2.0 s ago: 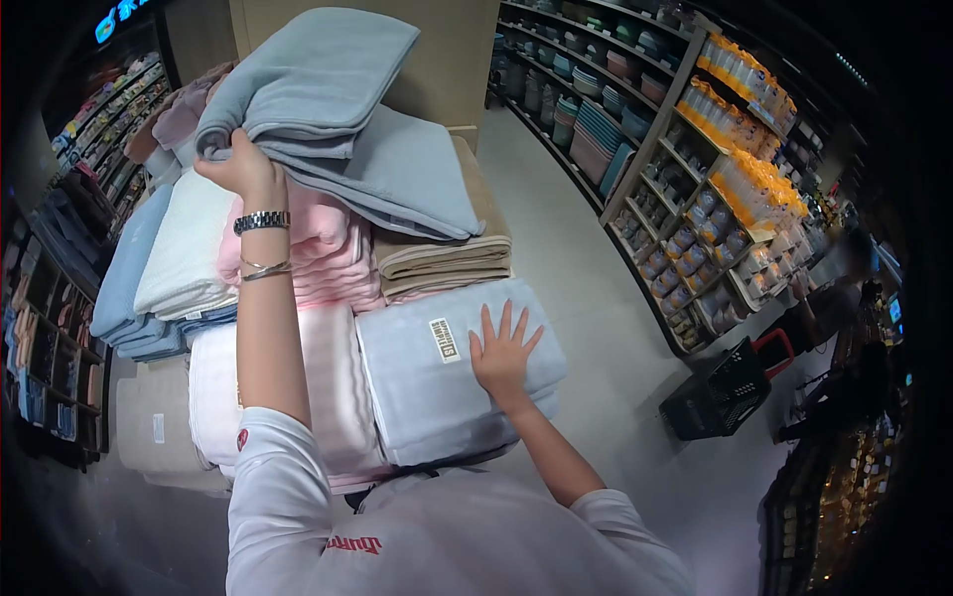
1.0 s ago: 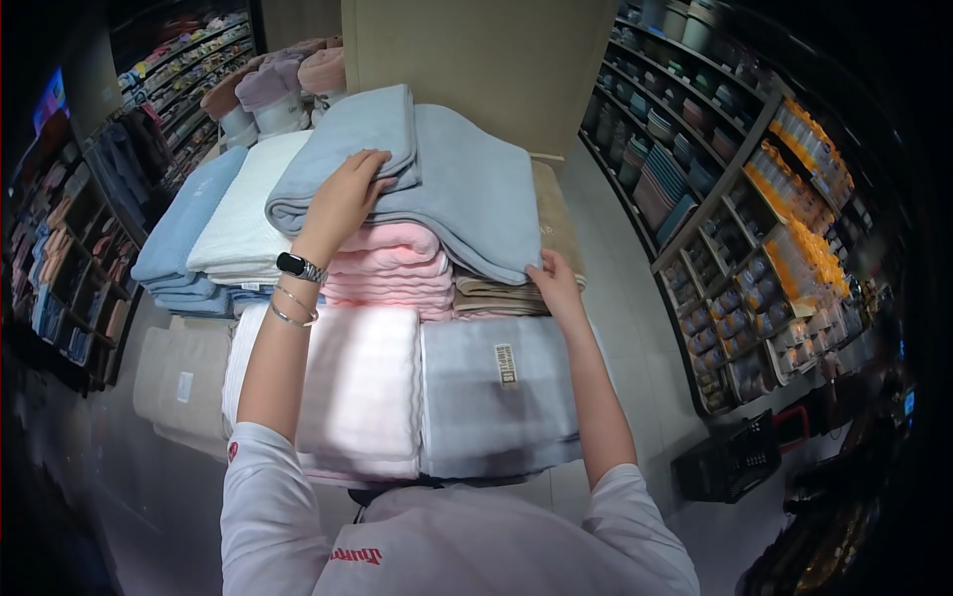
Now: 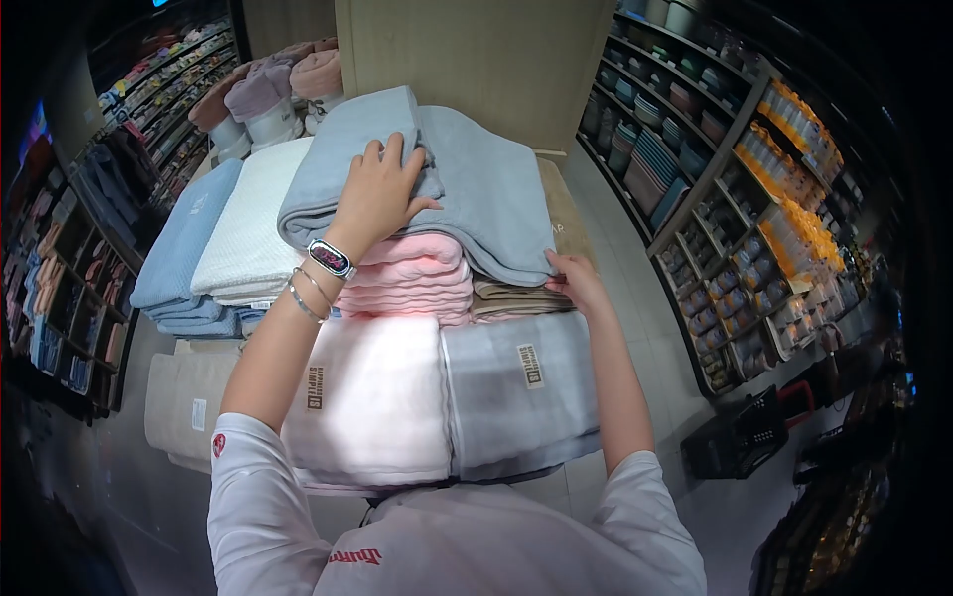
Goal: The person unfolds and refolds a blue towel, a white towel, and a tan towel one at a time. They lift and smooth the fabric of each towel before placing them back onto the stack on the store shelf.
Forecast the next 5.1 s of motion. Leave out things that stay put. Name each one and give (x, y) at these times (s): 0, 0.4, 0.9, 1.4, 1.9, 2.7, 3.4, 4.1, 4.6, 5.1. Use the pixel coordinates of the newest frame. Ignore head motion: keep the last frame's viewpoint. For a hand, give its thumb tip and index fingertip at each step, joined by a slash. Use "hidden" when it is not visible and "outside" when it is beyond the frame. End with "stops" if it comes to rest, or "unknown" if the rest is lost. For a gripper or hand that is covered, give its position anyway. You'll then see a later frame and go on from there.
light blue towel with bear patch: (429, 182) (429, 181) (432, 182) (434, 184) (429, 105) (233, 177) (313, 462) (259, 462) (182, 445) (256, 449)
left hand: (433, 200)/(429, 154) (434, 199)/(420, 158) (424, 198)/(409, 171) (407, 184)/(431, 154) (134, 77)/(142, 46) unknown
right hand: (547, 253)/(547, 262) (542, 243)/(534, 246) (564, 240)/(568, 240) (558, 251)/(551, 251) (696, 164)/(690, 155) (772, 127)/(754, 110) (575, 480)/(575, 463) (763, 408)/(751, 391) (730, 299)/(723, 286) (502, 485)/(505, 467)

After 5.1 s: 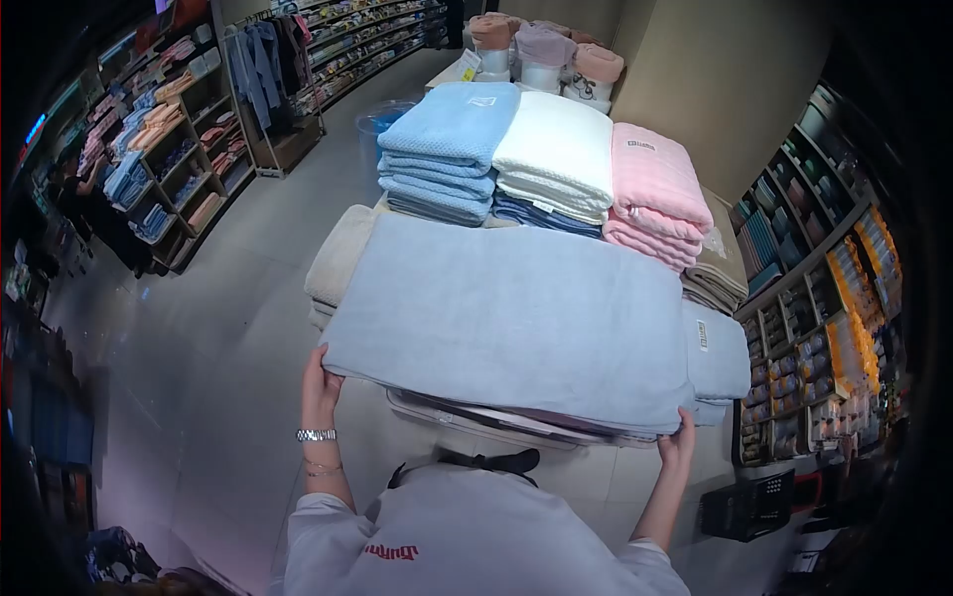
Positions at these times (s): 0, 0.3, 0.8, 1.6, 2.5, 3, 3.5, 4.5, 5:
light blue towel with bear patch: (509, 320) (513, 322) (509, 326) (574, 329) (603, 334) (615, 330) (585, 312) (531, 313) (548, 315)
left hand: (325, 342)/(336, 336) (336, 350)/(344, 349) (332, 353)/(333, 346) (542, 390)/(555, 367) (576, 239)/(566, 229) (592, 264)/(598, 236) (568, 263)/(574, 234) (495, 231)/(488, 214) (510, 230)/(497, 239)
right hand: (687, 406)/(683, 398) (677, 422)/(673, 412) (683, 427)/(678, 423) (678, 426)/(676, 429) (680, 430)/(676, 432) (679, 428)/(675, 424) (628, 369)/(627, 344) (487, 427)/(479, 412) (595, 353)/(610, 316)

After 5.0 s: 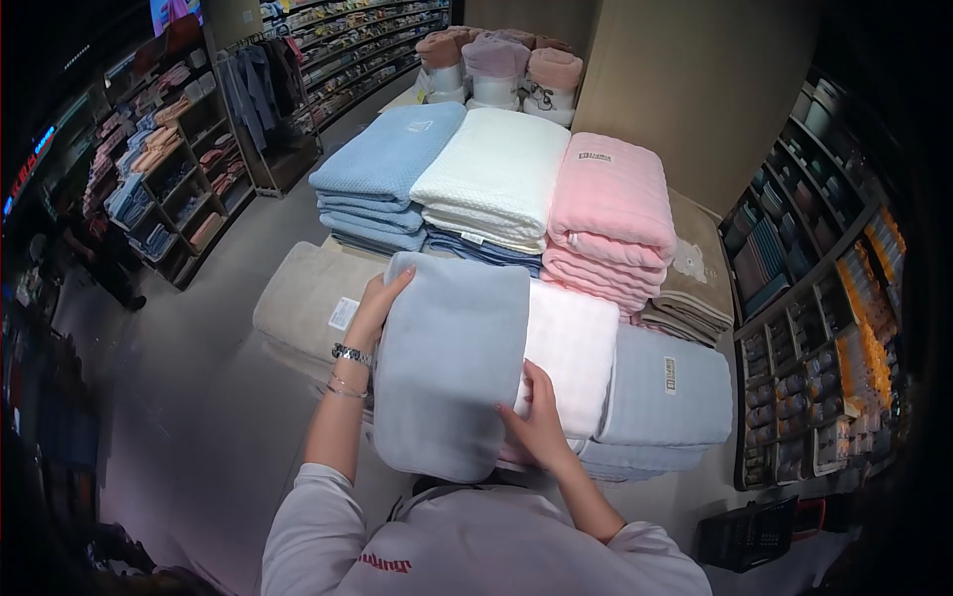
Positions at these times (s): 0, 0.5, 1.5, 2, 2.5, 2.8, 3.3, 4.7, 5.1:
light blue towel with bear patch: (451, 362) (344, 455) (427, 441) (532, 355) (545, 345) (675, 283) (714, 256) (693, 239) (693, 239)
left hand: (410, 273)/(410, 279) (238, 393)/(244, 384) (325, 340)/(353, 319) (384, 239)/(417, 239) (470, 279)/(455, 258) (663, 232)/(697, 151) (732, 241)/(739, 220) (312, 393)/(304, 376) (266, 338)/(266, 334)
right hand: (505, 405)/(526, 365) (474, 507)/(431, 464) (526, 440)/(511, 410) (640, 368)/(644, 333) (632, 367)/(646, 337) (696, 408)/(705, 382) (708, 291)/(704, 287) (357, 360)/(353, 329) (327, 332)/(335, 294)

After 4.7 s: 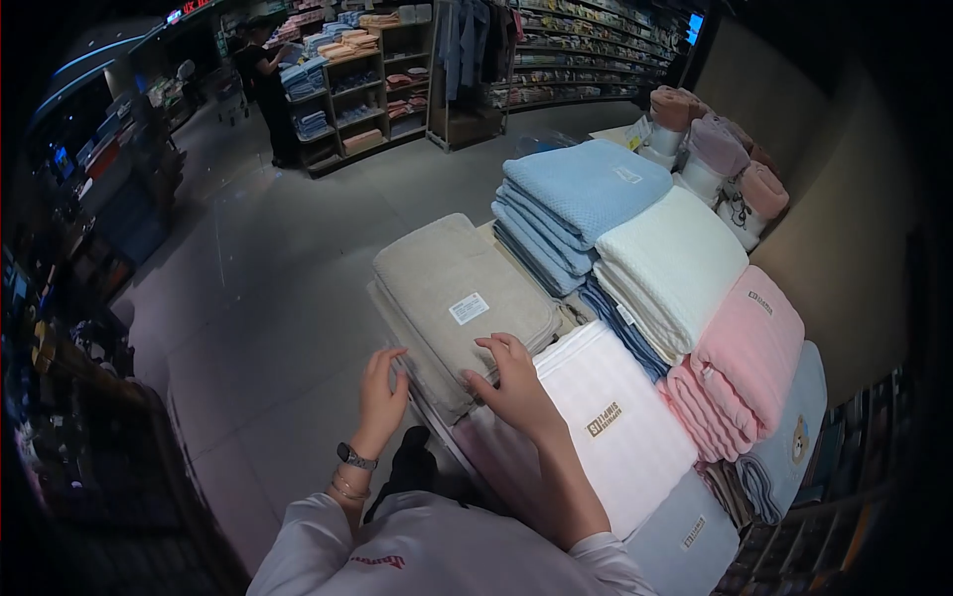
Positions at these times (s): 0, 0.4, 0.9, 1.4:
left hand: (402, 371)/(404, 351) (381, 285)/(383, 279) (386, 239)/(397, 259) (437, 251)/(428, 243)
right hand: (470, 373)/(482, 341) (444, 315)/(471, 285) stops

